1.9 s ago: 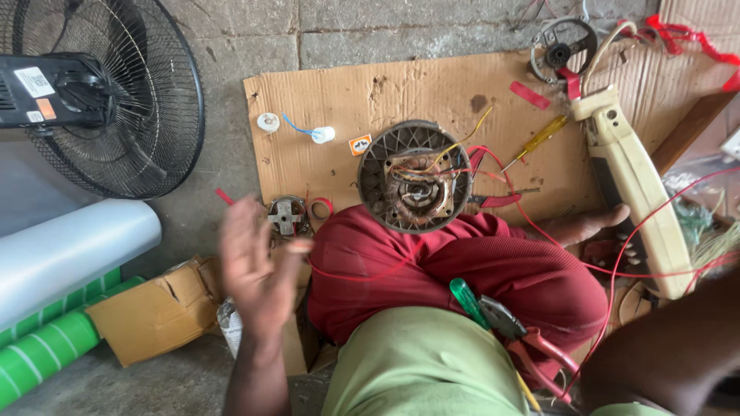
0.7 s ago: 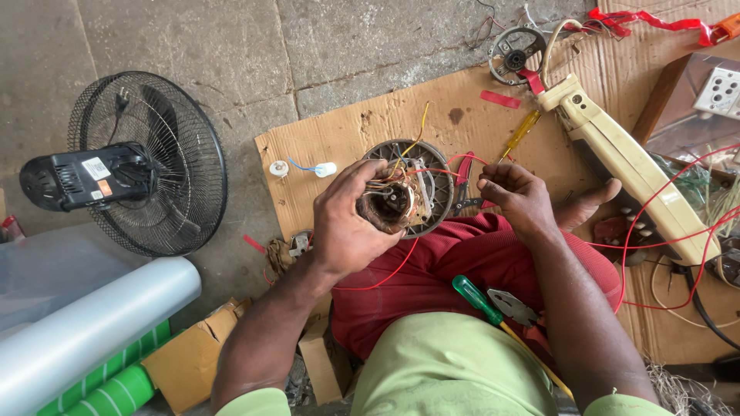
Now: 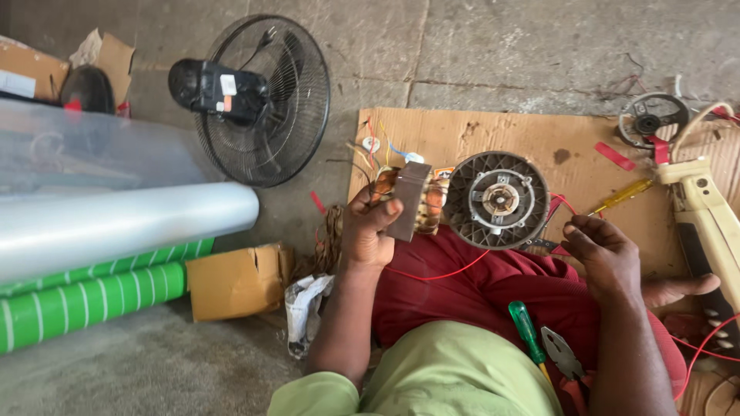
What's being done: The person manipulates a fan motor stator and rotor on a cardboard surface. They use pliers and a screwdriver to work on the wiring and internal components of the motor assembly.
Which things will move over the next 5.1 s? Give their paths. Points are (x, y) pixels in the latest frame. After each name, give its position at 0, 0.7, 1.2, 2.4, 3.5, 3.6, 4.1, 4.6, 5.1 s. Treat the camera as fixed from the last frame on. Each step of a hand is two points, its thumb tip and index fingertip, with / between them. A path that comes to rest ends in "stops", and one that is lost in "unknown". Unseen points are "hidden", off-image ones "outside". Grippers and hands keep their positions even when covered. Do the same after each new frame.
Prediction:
copper-wound motor stator: (409, 201) (403, 209) (383, 200) (383, 197) (375, 201) (376, 201) (403, 223) (458, 260) (475, 232)
left hand: (396, 205)/(395, 175) (356, 197)/(396, 181) (334, 190)/(391, 176) (342, 192)/(375, 176) (335, 196)/(369, 185) (336, 196)/(369, 186) (387, 235)/(398, 197) (448, 268)/(443, 218) (466, 278)/(419, 218)
right hand: (572, 230)/(573, 221) (575, 233)/(577, 223) (575, 232)/(576, 222) (577, 233)/(578, 224) (580, 233)/(582, 225) (580, 233)/(582, 225) (594, 209)/(582, 195) (493, 246)/(459, 221) (536, 200)/(496, 203)

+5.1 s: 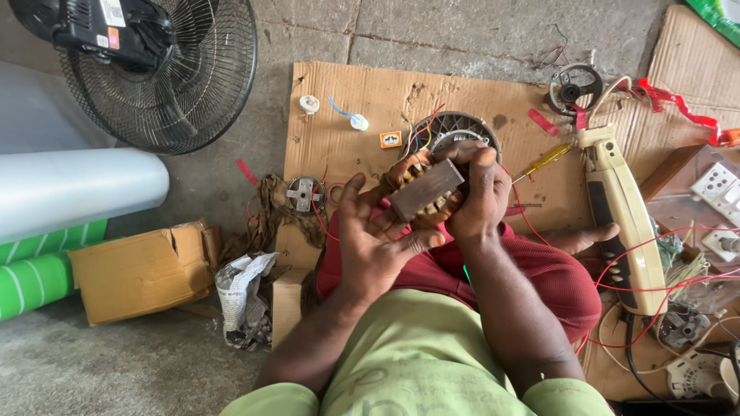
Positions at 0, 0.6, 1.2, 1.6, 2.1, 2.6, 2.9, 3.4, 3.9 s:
copper-wound motor stator: (427, 191) (451, 205) (460, 194) (416, 198) (372, 187) (371, 195) (391, 204) (415, 217) (425, 224)
left hand: (427, 237)/(370, 177) (429, 239)/(433, 195) (453, 208)/(453, 160) (409, 231)/(403, 159) (383, 229)/(366, 164) (375, 247)/(354, 152) (397, 255)/(377, 162) (440, 252)/(421, 167) (440, 259)/(458, 185)
right hand: (492, 155)/(447, 161) (546, 167)/(467, 172) (570, 223)/(570, 132) (595, 203)/(541, 158) (586, 247)/(574, 238) (428, 239)/(394, 180) (428, 260)/(391, 176) (415, 262)/(387, 192) (409, 241)/(393, 182)

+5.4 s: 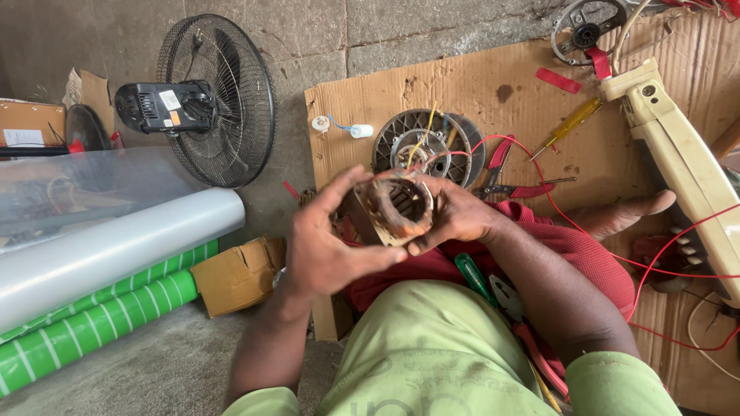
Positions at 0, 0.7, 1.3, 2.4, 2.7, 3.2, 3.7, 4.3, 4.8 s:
copper-wound motor stator: (394, 208) (409, 193) (425, 201) (399, 194) (392, 193) (389, 195) (372, 205) (335, 201) (321, 203)
left hand: (396, 251)/(361, 169) (419, 244)/(374, 170) (419, 246)/(388, 189) (398, 234)/(381, 176) (386, 231)/(377, 183) (381, 229)/(375, 182) (381, 233)/(381, 190) (326, 213)/(334, 169) (327, 218)/(317, 175)
right hand: (413, 255)/(383, 194) (452, 218)/(402, 192) (465, 227)/(407, 177) (429, 230)/(410, 190) (424, 236)/(408, 193) (418, 237)/(400, 188) (431, 249)/(403, 195) (474, 285)/(466, 244) (662, 363)/(685, 343)

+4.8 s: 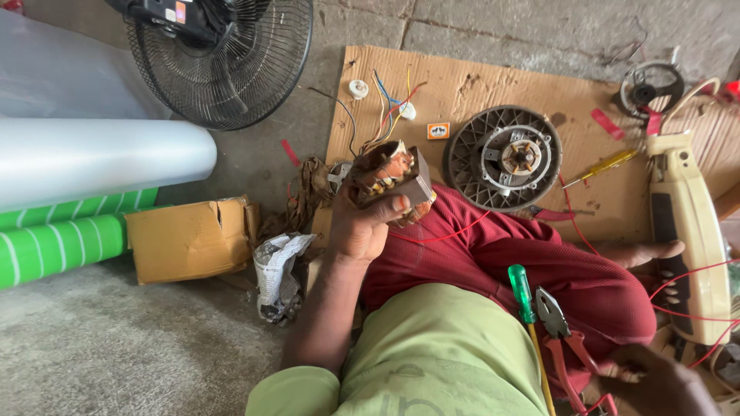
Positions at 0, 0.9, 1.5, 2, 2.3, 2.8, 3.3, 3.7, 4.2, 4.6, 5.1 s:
copper-wound motor stator: (392, 185) (407, 197) (409, 182) (420, 177) (423, 180) (426, 183) (417, 175) (413, 169) (409, 169) (414, 168) (417, 167)
red-handled combination pliers: (561, 333) (562, 347) (557, 282) (459, 219) (445, 210) (472, 213) (465, 216) (483, 219) (501, 229) (476, 236) (469, 230)
left hand: (404, 204)/(388, 150) (427, 229)/(381, 167) (363, 168)/(431, 171) (374, 162)/(439, 174) (380, 163)/(444, 173) (381, 169)/(441, 178) (369, 162)/(434, 168) (367, 161)/(432, 161) (363, 159)/(430, 159) (368, 158)/(434, 165) (372, 157)/(434, 167)
right hand: (598, 381)/(613, 365) (599, 380)/(596, 362) (604, 317)/(616, 276) (485, 241)/(503, 183) (478, 239)/(479, 183) (491, 238)/(498, 185) (493, 245)/(498, 189) (493, 249)/(511, 196) (493, 269)/(523, 211) (477, 272)/(495, 216) (468, 269)/(483, 215)

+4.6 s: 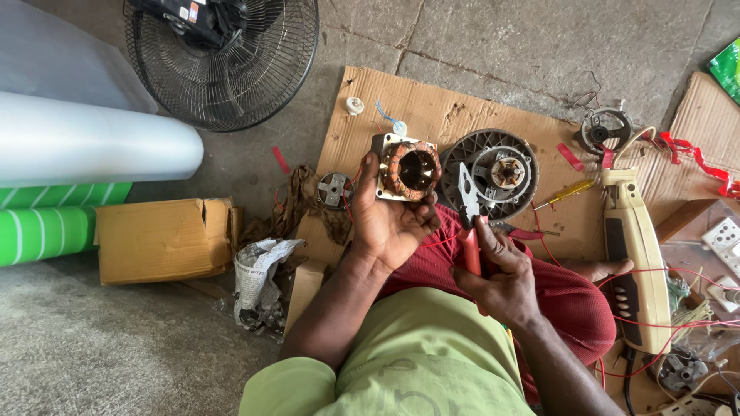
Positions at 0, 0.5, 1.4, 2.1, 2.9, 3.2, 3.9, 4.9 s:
copper-wound motor stator: (407, 169) (411, 168) (420, 176) (406, 177) (390, 169) (400, 173) stops
red-handled combination pliers: (471, 226) (465, 220) (444, 206) (488, 214) (540, 334) (602, 362) stops
left hand: (365, 156)/(425, 168) (369, 155)/(425, 169) (388, 165)/(427, 164) (370, 159)/(423, 171) (352, 159)/(402, 161) (362, 160)/(415, 174) (371, 163)/(413, 163) (392, 171)/(414, 168)
right hand: (455, 272)/(474, 219) (448, 269)/(465, 217) (448, 245)/(446, 201) (484, 267)/(497, 202) (577, 352)/(573, 336) (495, 237)/(493, 218) (410, 220)/(417, 208) (422, 224)/(424, 220)

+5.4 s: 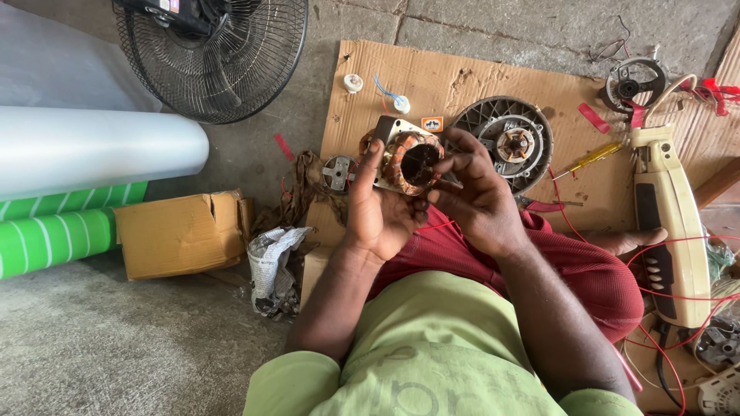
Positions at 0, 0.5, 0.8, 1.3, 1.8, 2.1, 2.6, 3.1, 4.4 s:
copper-wound motor stator: (408, 158) (399, 157) (400, 160) (401, 164) (399, 167) (395, 169) (395, 176) (392, 179) (388, 186)
left hand: (369, 146)/(420, 153) (354, 143)/(421, 158) (355, 147)/(421, 157) (358, 149)/(421, 158) (356, 152)/(414, 158) (357, 163)/(396, 159) (375, 185)/(410, 149) (393, 202)/(398, 157) (401, 212)/(388, 160)
right hand: (434, 196)/(441, 176) (449, 194)/(462, 164) (445, 194)/(452, 157) (442, 180)/(437, 169) (437, 190)/(436, 173) (432, 201)/(434, 181) (431, 205)/(430, 190) (445, 193)/(431, 177) (504, 191)/(531, 169)

